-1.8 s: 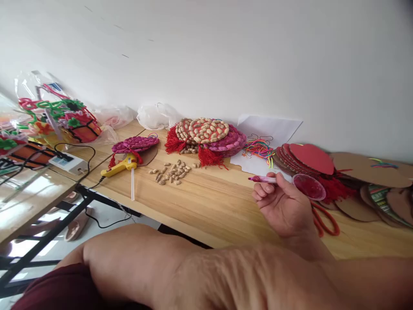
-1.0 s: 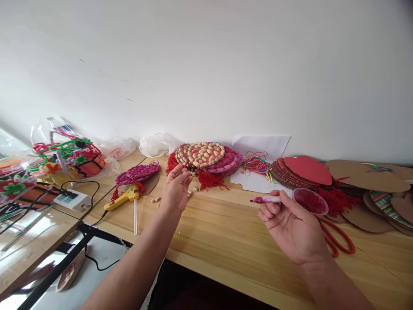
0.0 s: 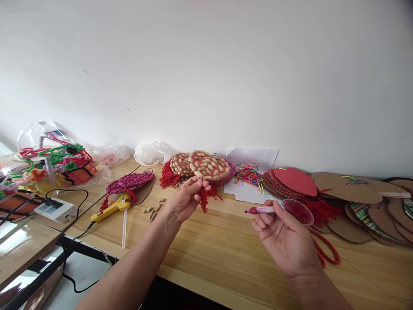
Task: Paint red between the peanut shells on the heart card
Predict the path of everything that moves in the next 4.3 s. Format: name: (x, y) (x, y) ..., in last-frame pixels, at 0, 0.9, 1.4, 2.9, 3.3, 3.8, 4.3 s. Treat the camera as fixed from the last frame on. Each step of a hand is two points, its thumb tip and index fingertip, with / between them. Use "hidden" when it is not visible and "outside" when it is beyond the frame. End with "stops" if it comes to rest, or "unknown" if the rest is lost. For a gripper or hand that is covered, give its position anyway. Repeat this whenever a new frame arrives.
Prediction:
peanut-shell heart card with red tassel: (209, 166) (237, 212) (237, 214) (242, 218) (250, 231) (235, 218) (231, 216)
white paintbrush with magenta tip: (261, 210) (269, 209) (268, 211) (274, 212) (281, 207) (285, 206) (270, 215)
left hand: (205, 182)/(201, 181) (239, 229)/(238, 223) (236, 225)/(236, 224) (234, 233)/(232, 237) (250, 264)/(247, 257) (233, 242)/(227, 241) (241, 246)/(235, 248)
right hand: (275, 201)/(270, 205) (282, 201)/(275, 204) (280, 202)/(274, 205) (287, 203)/(281, 205) (296, 201)/(290, 202) (305, 198)/(296, 200) (285, 207)/(276, 211)

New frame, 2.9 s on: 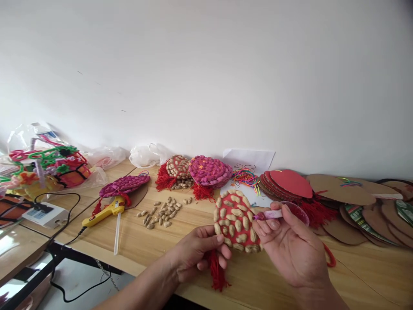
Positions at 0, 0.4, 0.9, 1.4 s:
peanut-shell heart card with red tassel: (237, 221) (244, 234) (228, 220) (224, 217)
white paintbrush with magenta tip: (268, 214) (276, 210) (280, 208) (264, 217)
left hand: (229, 237)/(228, 241) (244, 269)/(242, 261) (228, 246)/(222, 245) (235, 250)/(230, 252)
right hand: (282, 206)/(276, 207) (290, 203)/(284, 204) (298, 201)/(290, 202) (279, 210)/(270, 214)

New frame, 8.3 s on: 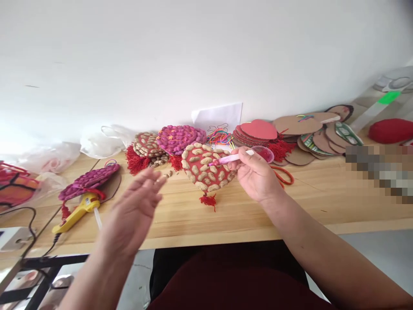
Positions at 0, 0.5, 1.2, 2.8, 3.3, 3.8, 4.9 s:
peanut-shell heart card with red tassel: (206, 166) (206, 169) (215, 160) (204, 153) (165, 141) (169, 129) (213, 155)
white paintbrush with magenta tip: (230, 158) (229, 163) (237, 157) hidden hidden (275, 127) (275, 136)
left hand: (162, 184)/(160, 171) (215, 192)/(215, 185) (222, 180)/(220, 184) (209, 166)/(209, 173) (180, 148)/(178, 152) (184, 140)/(181, 144) (221, 167)/(218, 169)
right hand: (239, 150)/(238, 156) (238, 153)/(234, 157) (249, 150)/(242, 153) unknown

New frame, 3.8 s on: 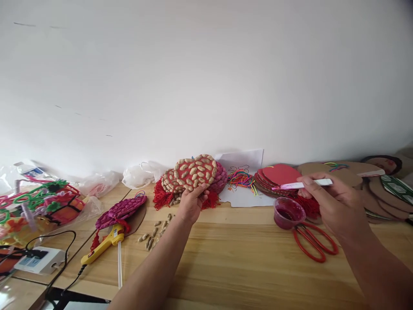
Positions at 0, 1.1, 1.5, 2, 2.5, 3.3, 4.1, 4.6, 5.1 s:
peanut-shell heart card with red tassel: (196, 173) (235, 202) (239, 206) (237, 206) (239, 206) (244, 208) stops
white paintbrush with magenta tip: (302, 184) (304, 193) (292, 202) (289, 203) (292, 201) (301, 190) (277, 198) stops
left hand: (208, 185)/(204, 186) (244, 218)/(240, 219) (248, 224)/(246, 227) (246, 224)/(242, 227) (248, 223)/(246, 230) (248, 225)/(247, 233) (250, 226)/(247, 233) (250, 225)/(247, 233) (248, 223)/(245, 231)
right hand: (303, 178)/(303, 181) (302, 189)/(304, 193) (292, 198)/(293, 202) (290, 202)/(288, 206) (290, 198)/(290, 202) (302, 187)/(302, 189) (281, 201)/(277, 197) (279, 202)/(275, 198) (277, 201)/(273, 198)

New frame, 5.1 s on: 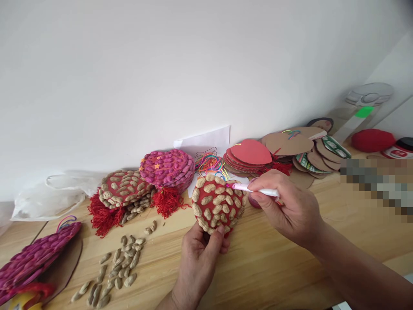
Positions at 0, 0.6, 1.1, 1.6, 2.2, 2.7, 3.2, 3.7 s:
white paintbrush with magenta tip: (252, 189) (252, 189) (252, 190) (253, 189) (256, 187) (262, 180) stops
left hand: (226, 223)/(223, 229) (223, 222)/(220, 229) (222, 223)/(219, 228) (219, 222)/(217, 229) (219, 222)/(216, 227) (219, 222)/(216, 228) (220, 222)/(217, 226) (220, 221)/(216, 224)
right hand: (256, 192)/(251, 190) (255, 192)/(251, 191) (254, 193)/(251, 191) (255, 194)/(252, 192) (259, 191)/(256, 190) (267, 184)/(265, 182) (270, 184)/(266, 183) (271, 178)/(268, 180)

